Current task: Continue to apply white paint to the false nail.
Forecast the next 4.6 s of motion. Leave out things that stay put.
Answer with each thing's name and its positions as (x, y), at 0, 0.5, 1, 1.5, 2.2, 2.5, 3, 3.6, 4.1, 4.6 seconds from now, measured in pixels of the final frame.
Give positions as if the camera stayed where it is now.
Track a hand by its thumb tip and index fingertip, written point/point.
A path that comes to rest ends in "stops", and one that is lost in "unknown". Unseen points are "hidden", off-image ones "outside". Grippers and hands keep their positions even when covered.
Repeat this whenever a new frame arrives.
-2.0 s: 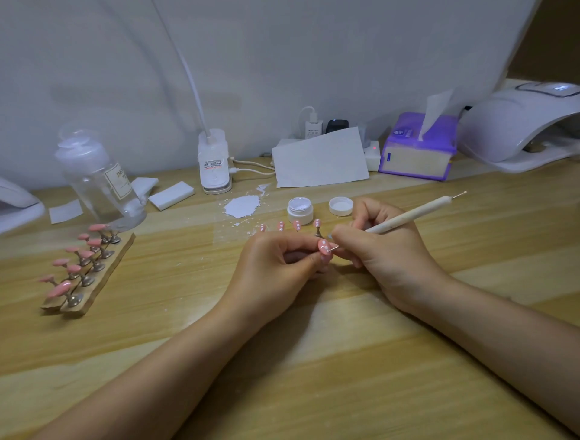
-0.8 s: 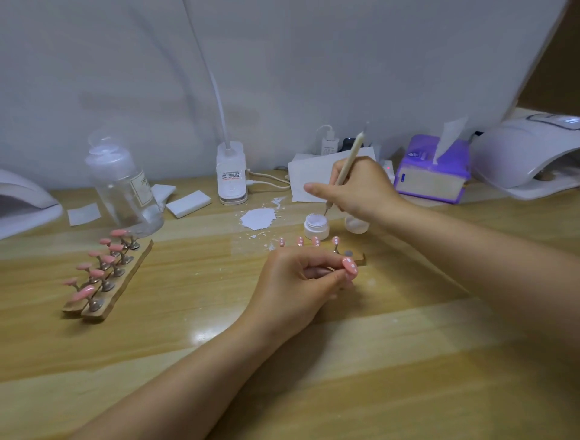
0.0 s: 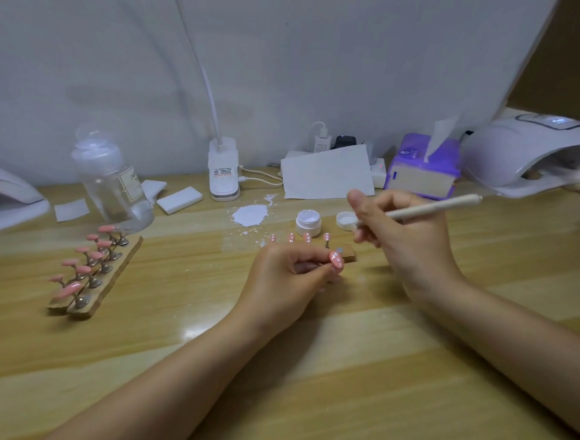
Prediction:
white dotting pen: (419, 210) (417, 236) (413, 236) (413, 237) (413, 236) (413, 234) (415, 235) (423, 255) (415, 247) (391, 248)
pink false nail with white dots on a metal stand: (336, 260) (337, 262) (337, 263) (337, 264) (338, 264) (338, 264) (338, 264) (335, 254) (342, 243) (340, 237)
left hand: (341, 263)/(350, 266) (342, 265)/(357, 271) (342, 266)/(361, 268) (342, 267)/(358, 269) (345, 266)/(358, 271) (344, 265)/(358, 262) (342, 267)/(355, 270) (342, 258)/(353, 254) (339, 252)/(348, 244) (249, 216)/(269, 184)
right hand: (350, 190)/(364, 221) (339, 240)/(374, 256) (336, 245)/(366, 254) (336, 245)/(363, 254) (338, 245)/(364, 256) (340, 238)/(368, 253) (342, 235)/(371, 254) (334, 245)/(361, 225) (336, 235)/(361, 210) (327, 239)/(350, 218)

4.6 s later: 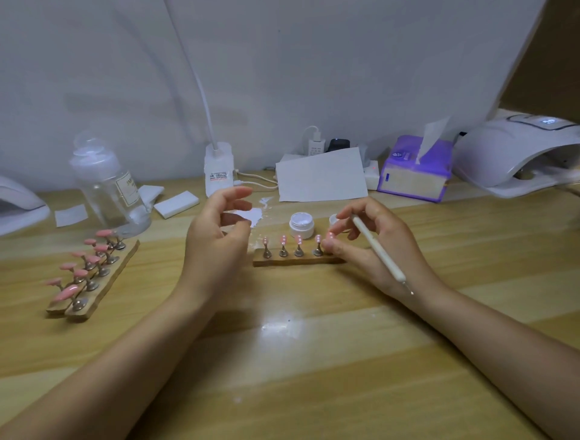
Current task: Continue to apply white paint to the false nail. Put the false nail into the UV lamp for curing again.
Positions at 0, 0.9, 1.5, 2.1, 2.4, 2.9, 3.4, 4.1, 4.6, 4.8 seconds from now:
white dotting pen: (378, 249) (360, 246) (340, 257) (330, 236) stops
pink false nail with white dots on a metal stand: (330, 239) (323, 207) (324, 179) (439, 153) (546, 99) (571, 148) (530, 170) (543, 163) (553, 171) (557, 175)
wooden strip with white-dotted pink nails: (298, 258) (294, 224) (299, 207) (408, 167) (516, 88) (567, 124) (541, 151) (557, 146) (568, 156) (575, 160)
wooden strip with decorated pink nails: hidden hidden hidden hidden hidden hidden (535, 169) (573, 185) outside outside
left hand: (241, 219)/(259, 188) (275, 232)/(271, 202) (283, 219)/(269, 190) (377, 186)/(365, 136) (464, 123)/(462, 119) (575, 149)/outside (523, 173)/(546, 170) (531, 167)/(562, 167) (541, 173)/(562, 171) (545, 177)/(568, 179)
right hand: (318, 241)/(339, 220) (356, 245)/(345, 225) (341, 244)/(310, 228) (442, 154)/(434, 173) (543, 111)/(533, 113) (575, 158)/(565, 156) (547, 163)/(545, 171) (545, 189)/(562, 201) (564, 179)/(561, 200) (579, 174)/(570, 176)

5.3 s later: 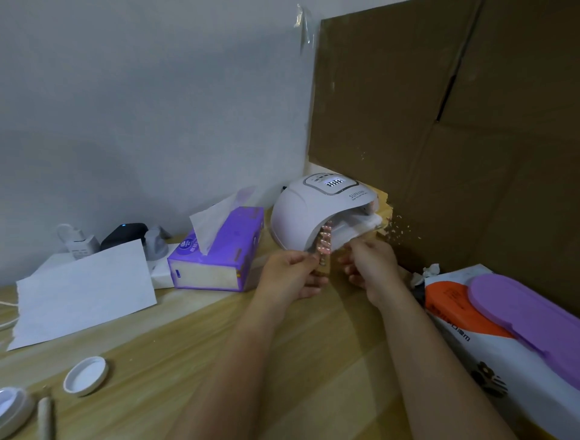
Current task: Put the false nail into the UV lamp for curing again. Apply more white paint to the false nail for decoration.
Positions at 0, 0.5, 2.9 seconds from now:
left hand: (321, 252)/(327, 260) (328, 268)/(338, 265) outside
right hand: (349, 245)/(340, 248) (324, 267)/(324, 264) (198, 163)/(197, 181)

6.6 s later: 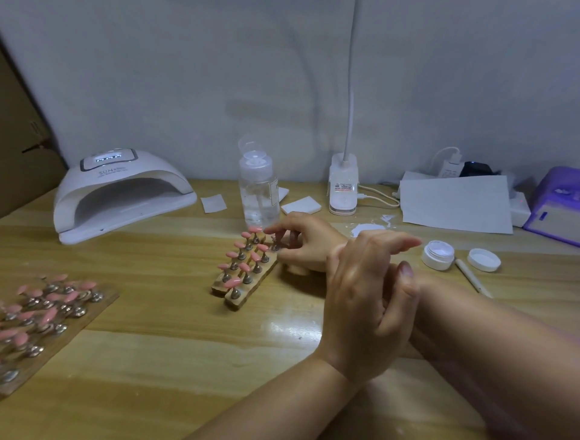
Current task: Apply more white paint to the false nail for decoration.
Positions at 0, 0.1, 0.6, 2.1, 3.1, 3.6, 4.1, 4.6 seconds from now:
white dotting pen: (474, 279) (474, 279) (474, 279) (531, 201) (531, 212) (490, 203) (496, 218) (500, 224)
wooden strip with plain pink nails: (255, 275) (264, 277) (324, 288) (461, 298) stops
pink false nail on a metal stand: (233, 285) (233, 285) (288, 271) (399, 271) stops
left hand: (408, 260)/(422, 233) (405, 256)/(419, 231) (416, 270)/(430, 242) (421, 292)/(423, 256) (410, 282)/(400, 284) (409, 285)/(406, 283) stops

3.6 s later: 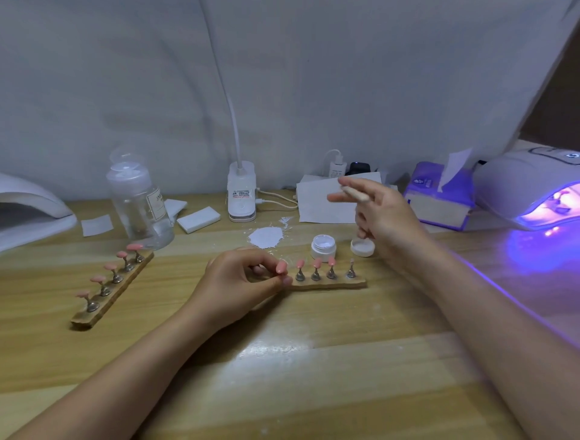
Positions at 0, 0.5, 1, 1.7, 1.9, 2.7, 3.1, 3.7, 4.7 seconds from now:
white dotting pen: (357, 194) (362, 208) (365, 213) (359, 214) (372, 210) (383, 202) (426, 185) (396, 282) (391, 280)
pink false nail on a metal stand: (281, 268) (282, 267) (281, 268) (282, 267) (282, 267) (278, 255) (321, 295) (324, 300) (324, 306)
left hand: (291, 280)/(285, 278) (292, 279)/(286, 278) (291, 279)/(284, 278) (287, 278)/(288, 276) (287, 279)/(286, 278) (278, 261)/(283, 261) (324, 301)/(331, 302) (325, 301)/(332, 300) (327, 299)/(341, 292)
right hand: (357, 201)/(336, 181) (356, 182)/(343, 170) (331, 194)/(342, 219) (328, 199)/(346, 221) (344, 198)/(358, 218) (353, 188)/(363, 209) (343, 145)/(363, 172) (317, 255)/(357, 284) (322, 272)/(345, 286)

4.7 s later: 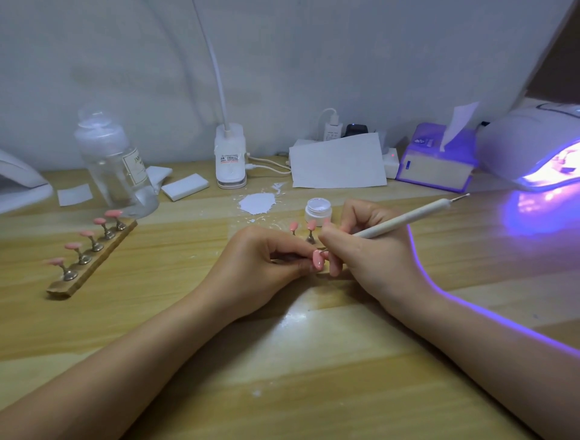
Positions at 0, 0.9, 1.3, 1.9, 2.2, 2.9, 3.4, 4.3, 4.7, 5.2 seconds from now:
left hand: (322, 261)/(337, 252) (321, 262)/(336, 254) (320, 261)/(336, 254) (320, 262)/(333, 256) (319, 262)/(331, 257) (318, 261)/(328, 257) (319, 261)/(326, 257) (319, 262)/(329, 259) stops

